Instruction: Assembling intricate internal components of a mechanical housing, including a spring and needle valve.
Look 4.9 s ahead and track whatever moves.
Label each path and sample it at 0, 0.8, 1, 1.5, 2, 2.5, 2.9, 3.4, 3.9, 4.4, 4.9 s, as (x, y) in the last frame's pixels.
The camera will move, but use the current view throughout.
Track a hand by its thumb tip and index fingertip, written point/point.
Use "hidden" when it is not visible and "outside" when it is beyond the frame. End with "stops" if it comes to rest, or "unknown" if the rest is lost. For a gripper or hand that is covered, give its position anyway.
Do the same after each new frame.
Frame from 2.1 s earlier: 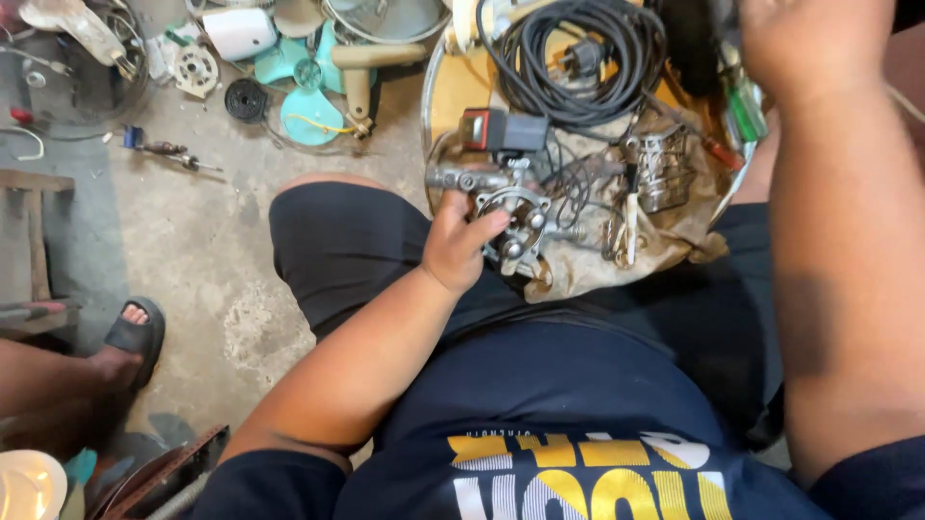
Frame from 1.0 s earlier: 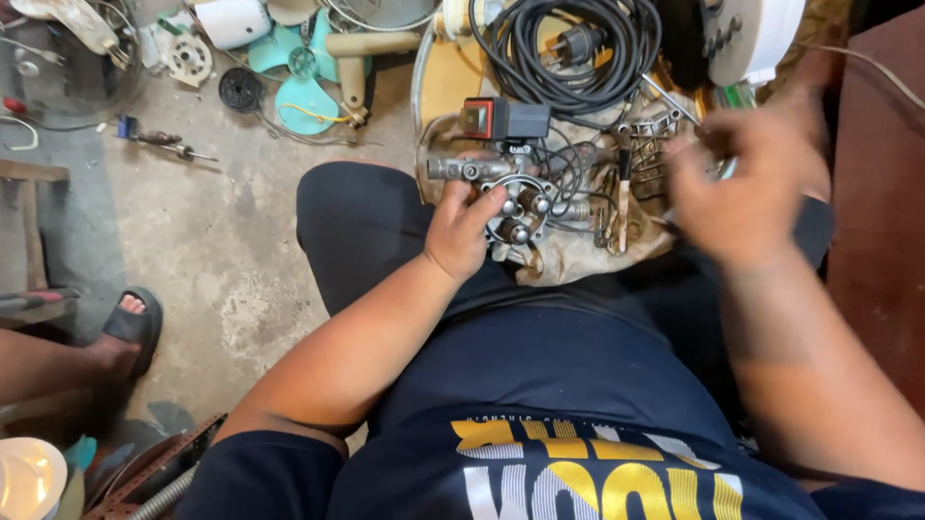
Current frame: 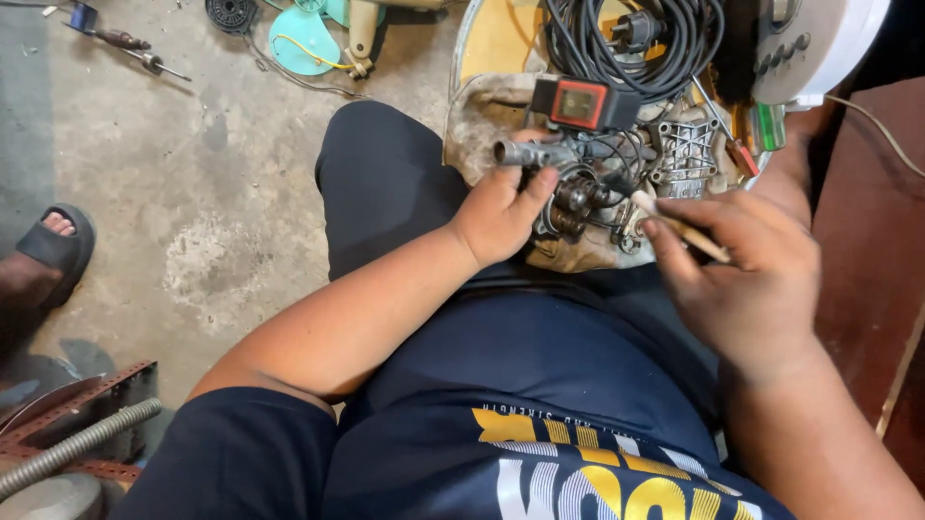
metal pump housing with red and black switch box: (572, 162) (596, 187) (595, 188) (597, 182) (592, 171) (586, 167) (574, 158) (548, 156) (541, 161) (525, 151) (545, 143)
small white-handled brush: (668, 221) (687, 218) (674, 231) (686, 244) (668, 268) (675, 265) (665, 253) (764, 194) (700, 144) (653, 161) (653, 161)
left hand: (550, 175)/(553, 137) (562, 223)/(567, 157) (560, 222)/(568, 157) (556, 224)/(571, 150) (545, 218)/(571, 144) (549, 214)/(568, 146) (563, 189)/(547, 150) (536, 180)/(537, 156) (508, 177)/(509, 188) (485, 162)/(505, 160) (516, 166)/(524, 149)
right hand: (655, 221)/(670, 205) (671, 216)/(682, 199) (657, 237)/(665, 216) (669, 250)/(675, 231) (642, 270)/(659, 257) (644, 260)/(662, 252) (642, 262)/(651, 250) (741, 193)/(751, 187) (675, 168)/(719, 104) (695, 188)/(713, 141) (654, 239)/(665, 221)

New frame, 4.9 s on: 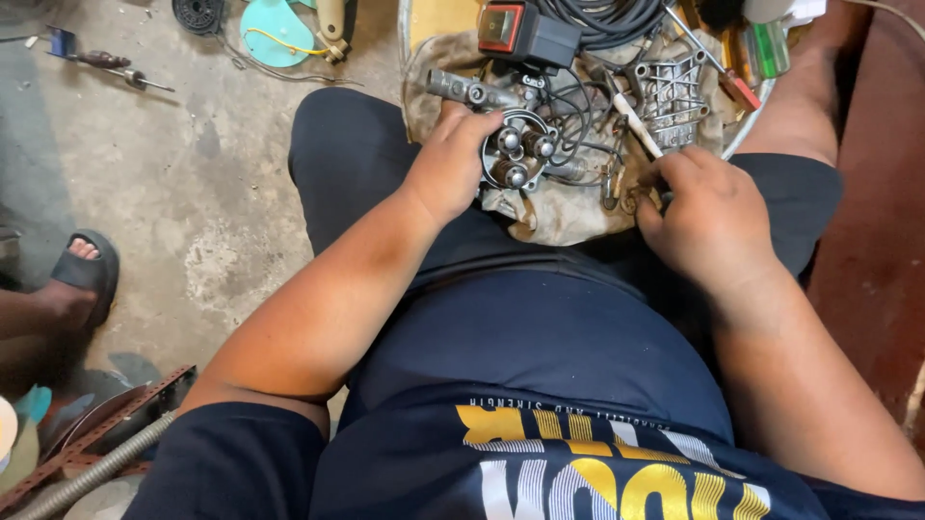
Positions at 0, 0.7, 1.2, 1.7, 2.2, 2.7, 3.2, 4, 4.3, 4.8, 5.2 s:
metal pump housing with red and black switch box: (520, 110) (505, 109) (491, 100) stops
small round metal valve part: (655, 188) (682, 176) (659, 207) (580, 148) (580, 145) (579, 152) (563, 130) (603, 185) (601, 186) stops
small dark piece of sandpaper: hidden hidden hidden hidden hidden (625, 95) (636, 105) (624, 192) (617, 198) (618, 208) (621, 196)
left hand: (492, 139)/(498, 119) (500, 121)/(454, 142) (656, 245)/(683, 165) (580, 171)/(576, 129) (575, 178)/(577, 132) (579, 186)/(571, 136) (556, 161)/(560, 97) (589, 205)/(606, 157) (585, 206)/(603, 158) (599, 202)/(617, 159) (601, 198)/(614, 154)
right hand: (646, 201)/(656, 180) (699, 174)/(687, 152) (671, 202)/(661, 182) (656, 151)/(664, 123) (601, 115)/(599, 53) (611, 110)/(609, 87) (672, 108)/(676, 95) (621, 211)/(631, 190) (617, 218)/(624, 203) (618, 217)/(622, 199) (625, 202)/(629, 187)

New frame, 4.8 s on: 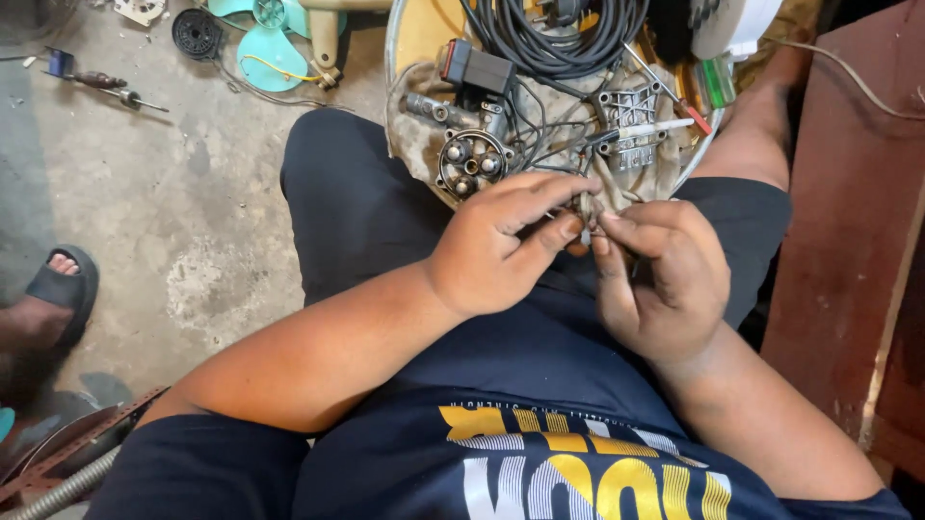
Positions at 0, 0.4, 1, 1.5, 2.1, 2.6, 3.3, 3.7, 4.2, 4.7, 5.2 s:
small round metal valve part: (585, 209) (586, 208) (577, 210) (588, 225) (587, 224) (584, 217) (583, 208) (580, 215) (578, 214) (589, 231) (586, 233)
small dark piece of sandpaper: (598, 224) (602, 213) (607, 219) (608, 207) (607, 232) (601, 230) (611, 208) (606, 210) (594, 213) (609, 206) (608, 213)
left hand: (580, 217)/(596, 178) (582, 214)/(594, 173) (578, 225)/(573, 196) (588, 230)/(591, 209) (585, 226)/(589, 212) (580, 214)/(590, 203) (584, 218)/(579, 199) (592, 215)/(591, 194) (586, 220)/(588, 202) (587, 231)/(594, 217) (588, 235)/(588, 224)
right hand: (598, 232)/(602, 214) (604, 218)/(608, 204) (616, 223)/(618, 211) (620, 212)/(613, 198) (612, 238)/(607, 224) (609, 237)/(600, 224) (620, 215)/(610, 204) (616, 211)/(604, 199) (598, 211)/(592, 200) (620, 203)/(608, 197) (621, 205)/(606, 201)

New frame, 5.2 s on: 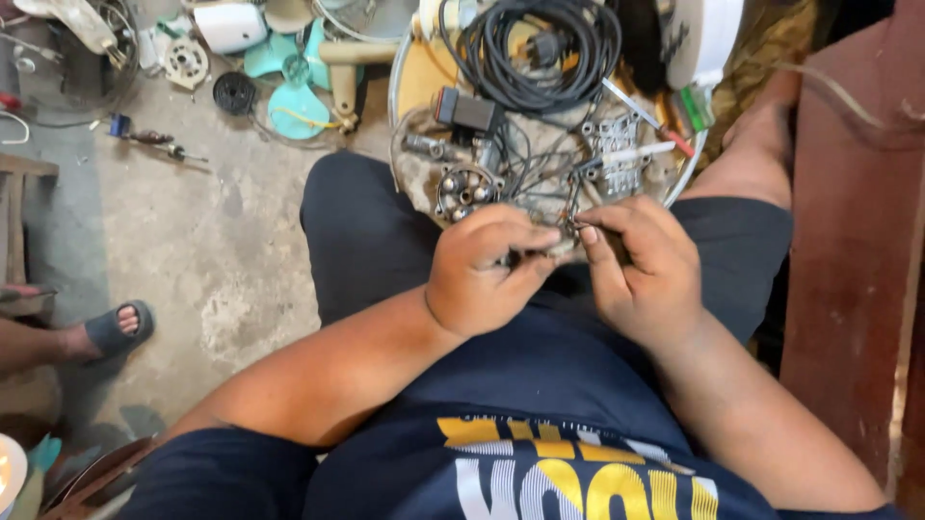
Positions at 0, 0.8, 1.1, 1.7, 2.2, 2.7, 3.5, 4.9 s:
left hand: (560, 249)/(558, 238) (567, 249)/(566, 230) (571, 240)/(564, 220) (559, 226)/(562, 212) (551, 232)/(554, 215) (559, 244)/(561, 228) (553, 236)/(567, 217) (558, 232)/(549, 227)
right hand: (591, 219)/(577, 216) (598, 219)/(583, 212) (582, 227)/(573, 219) (562, 226)/(566, 218) (597, 221)/(589, 211) (596, 222)/(588, 207) (589, 230)/(582, 221) (575, 242)/(577, 235)

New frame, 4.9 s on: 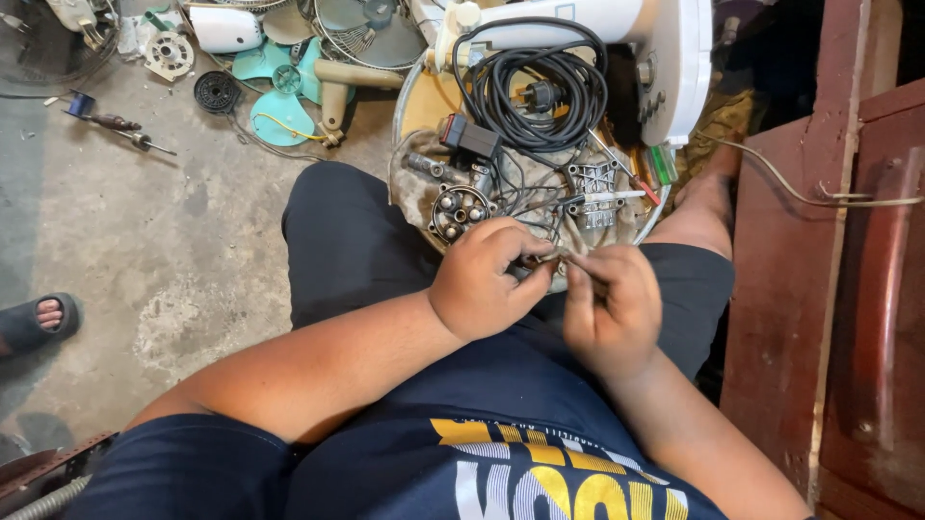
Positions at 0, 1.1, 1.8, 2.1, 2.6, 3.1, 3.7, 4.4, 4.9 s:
small round metal valve part: (546, 257) (558, 255) (551, 254) (554, 263) (559, 268) (552, 264) (552, 256) (542, 263) (542, 279)
left hand: (553, 254)/(547, 248) (562, 260)/(561, 242) (550, 258)/(554, 242) (555, 262)/(557, 247) (557, 267)/(563, 250) (557, 265)/(559, 247) (543, 252)/(555, 248) (537, 249)/(552, 259) (540, 263)/(553, 282)
right hand: (569, 265)/(570, 259) (583, 247)/(577, 249) (581, 264)/(579, 258) (584, 272)/(583, 268) (587, 266)/(582, 259) (565, 264)/(559, 250) (576, 265)/(569, 253) (567, 276)/(569, 267) (578, 259)/(575, 251)

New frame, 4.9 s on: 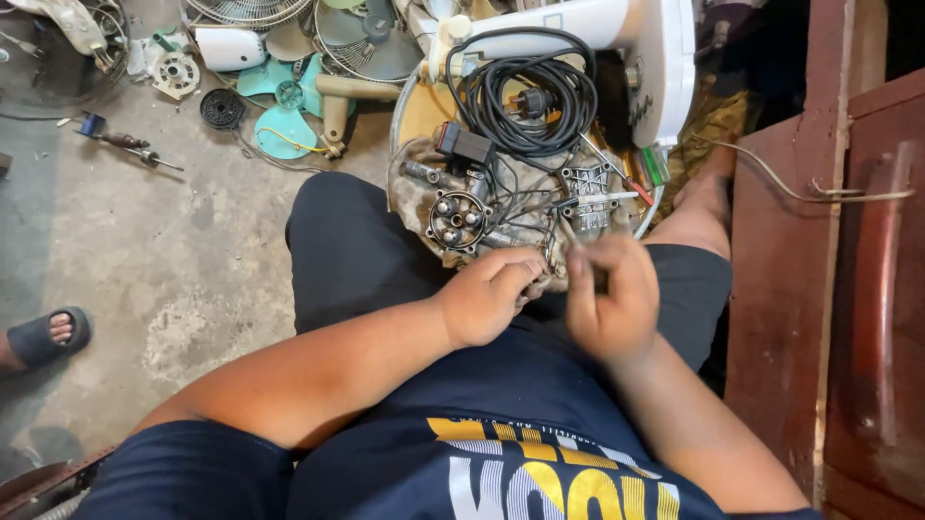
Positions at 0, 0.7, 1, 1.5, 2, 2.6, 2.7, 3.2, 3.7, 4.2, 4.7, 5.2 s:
small round metal valve part: (539, 279) (543, 282) (542, 278) (540, 276) (548, 248) (573, 259) (574, 256) (562, 260) (572, 265) (562, 260) (559, 268) (562, 255)
small dark piece of sandpaper: (572, 247) (554, 288) (552, 278) (551, 282) (586, 240) (593, 259) (585, 231) (587, 248) (585, 251) (575, 259) (578, 267) (576, 250)
left hand: (537, 263)/(551, 282) (532, 265)/(556, 278) (533, 265)/(557, 272) (535, 259)/(549, 275) (535, 235)/(546, 251) (568, 260)/(573, 240) (570, 263)/(575, 243) (554, 263)/(570, 237) (562, 269)/(567, 250) (561, 267)/(554, 246) (569, 282)/(555, 264) (565, 264)/(551, 252)
right hand: (571, 257)/(569, 249) (551, 297)/(551, 286) (547, 285)/(547, 285) (546, 291)/(547, 285) (588, 244)/(581, 244) (600, 268)/(603, 254) (593, 240)/(591, 230) (574, 260)/(593, 239) (587, 262)/(587, 247) (575, 265)/(576, 256) (596, 262)/(578, 261) (569, 261)/(582, 245)

